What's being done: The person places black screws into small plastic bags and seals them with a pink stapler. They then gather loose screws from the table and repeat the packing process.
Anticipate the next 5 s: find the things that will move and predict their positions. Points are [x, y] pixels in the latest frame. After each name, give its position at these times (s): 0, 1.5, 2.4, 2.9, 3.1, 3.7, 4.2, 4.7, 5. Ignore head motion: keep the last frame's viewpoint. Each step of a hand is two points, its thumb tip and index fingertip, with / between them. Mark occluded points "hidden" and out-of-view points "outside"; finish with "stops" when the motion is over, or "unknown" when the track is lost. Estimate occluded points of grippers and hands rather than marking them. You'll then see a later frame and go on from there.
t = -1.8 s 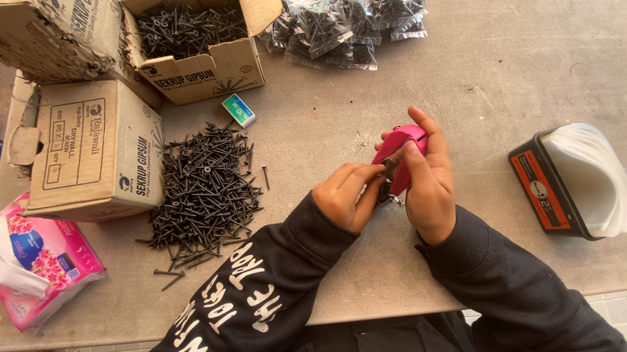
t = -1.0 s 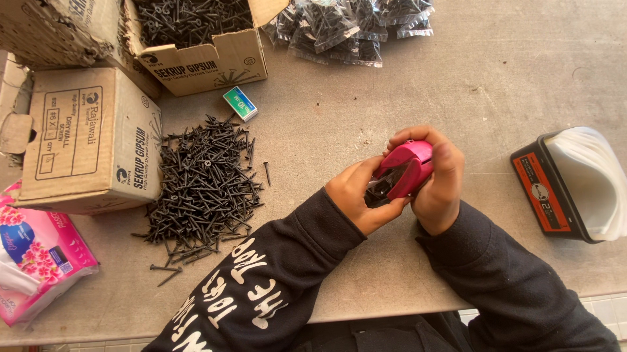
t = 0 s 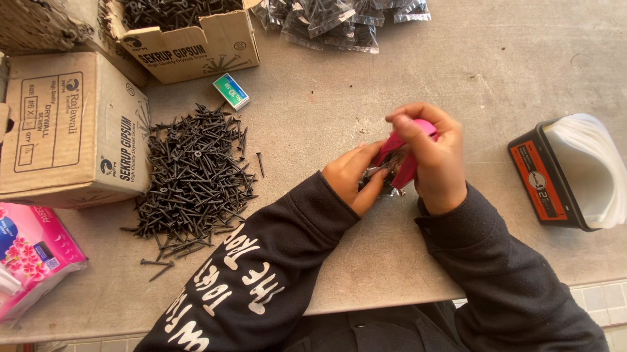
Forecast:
pink stapler: [404, 149] [434, 112] stops
small clear bag of black screws: [380, 178] [374, 138] outside outside outside [325, 52] [325, 52] [353, 56] outside
left hand: [387, 170]/[388, 141] [359, 147]/[327, 118] [341, 32]/[328, 2] [328, 49]/outside [304, 87]/[307, 21] [260, 204]/[233, 133] [264, 181]/[258, 154] [338, 119]/[332, 77] [352, 81]/[352, 44]
right hand: [399, 115]/[395, 116] [358, 162]/[364, 131] [345, 14]/[351, 7] [353, 50]/outside [350, 69]/[335, 5] [263, 161]/[249, 152] [299, 149]/[289, 141] [352, 111]/[349, 66] [363, 66]/[358, 35]

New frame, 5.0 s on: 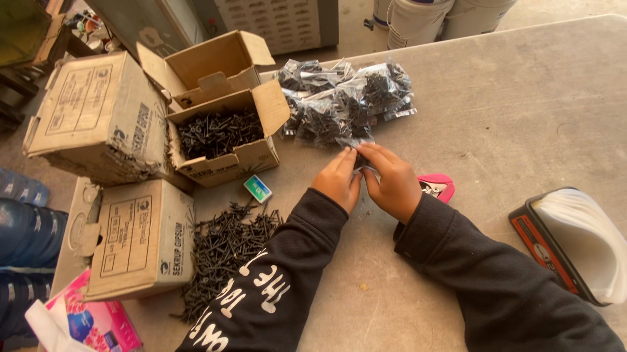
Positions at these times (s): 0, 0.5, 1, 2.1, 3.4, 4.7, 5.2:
small clear bag of black screws: [359, 154] [337, 97] hidden hidden hidden hidden hidden
left hand: [359, 177]/[355, 149] [342, 128]/[335, 96] [325, 187]/[313, 145] [337, 303]/[324, 256] [342, 256]/[341, 228] [314, 257]/[315, 241] [322, 256]/[320, 239]
right hand: [365, 169]/[357, 148] [344, 124]/[337, 90] [341, 179]/[324, 151] [347, 267]/[347, 260] [385, 219]/[377, 216] [332, 246]/[334, 243] [359, 246]/[360, 241]

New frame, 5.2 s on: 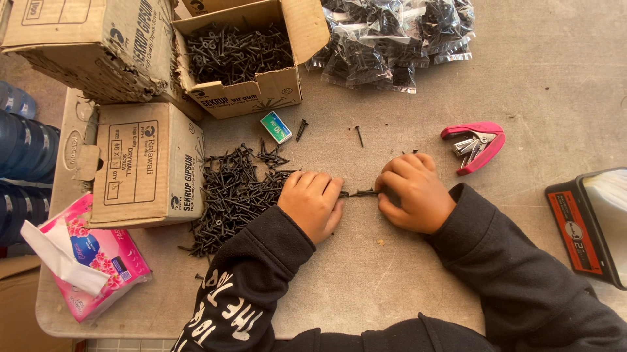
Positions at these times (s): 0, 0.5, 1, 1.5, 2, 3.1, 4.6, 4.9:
left hand: [341, 202]/[340, 185] [348, 201]/[346, 196] [342, 205]/[340, 198] [344, 201]/[346, 199] [347, 207]/[346, 196] [341, 211]/[338, 204] [341, 211]/[346, 205] [311, 221]/[317, 196]
right hand: [380, 196]/[382, 191] [397, 199]/[399, 191] [360, 203]/[354, 197] [393, 178]/[395, 174] [363, 191]/[359, 183] [370, 207]/[375, 202] [355, 212]/[356, 209] [373, 186]/[371, 184]

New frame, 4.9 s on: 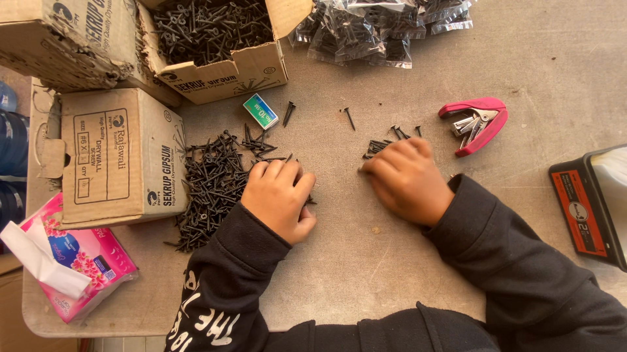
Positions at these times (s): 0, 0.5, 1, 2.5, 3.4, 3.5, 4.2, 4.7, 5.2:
left hand: [302, 210]/[308, 184] [336, 198]/[345, 185] [336, 203]/[336, 184] [321, 199]/[323, 188] [320, 199]/[321, 190] [320, 200]/[322, 190] [346, 198]/[349, 186] [339, 198]/[342, 185] [344, 206]/[348, 196]
right hand: [367, 171]/[365, 170] [352, 188]/[348, 176] [366, 174]/[365, 170] [355, 150]/[353, 141] [309, 135]/[301, 137] [312, 138]/[304, 140] [394, 155]/[397, 136] [362, 143]/[352, 130] [356, 177]/[355, 171]

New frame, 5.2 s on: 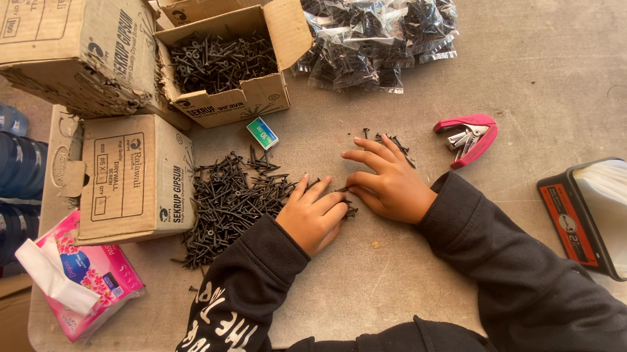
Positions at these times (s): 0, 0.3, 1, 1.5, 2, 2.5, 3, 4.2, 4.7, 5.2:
left hand: [341, 217]/[344, 208] [343, 216]/[345, 209] [342, 214]/[340, 204] [341, 213]/[338, 204] [339, 211]/[336, 204] [337, 214]/[340, 204] [336, 211]/[337, 206] [332, 207]/[335, 203] [333, 209]/[335, 206] [328, 211]/[325, 198]
right hand: [351, 189]/[350, 184] [375, 179]/[379, 172] [367, 198]/[370, 194] [360, 204]/[366, 200] [363, 210]/[369, 208] [350, 209]/[353, 208] [355, 216]/[359, 206] [353, 206]/[354, 198] [369, 201]/[369, 195] [344, 211]/[344, 201]

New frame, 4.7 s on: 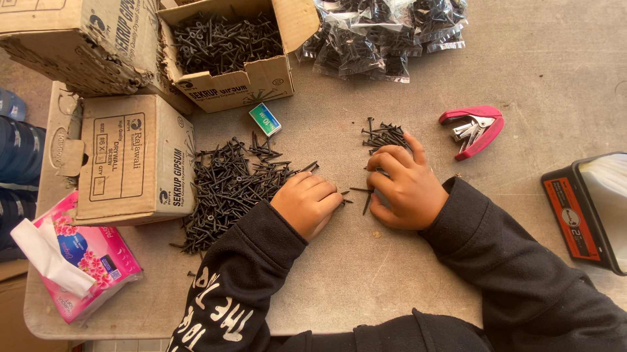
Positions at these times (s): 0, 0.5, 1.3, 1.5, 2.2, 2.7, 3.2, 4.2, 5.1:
left hand: [337, 202]/[338, 198] [331, 203]/[329, 189] [329, 199]/[336, 191] [334, 204]/[338, 189] [326, 205]/[329, 198] [310, 224]/[319, 191] [332, 209]/[329, 201] [321, 208]/[330, 198] [308, 211]/[316, 187]
right hand: [374, 193]/[375, 187] [349, 203]/[348, 193] [347, 203]/[349, 190] [343, 204]/[345, 190] [349, 197]/[358, 192] [347, 197]/[354, 189] [341, 211]/[346, 198] [352, 204]/[359, 199] [326, 199]/[329, 178]

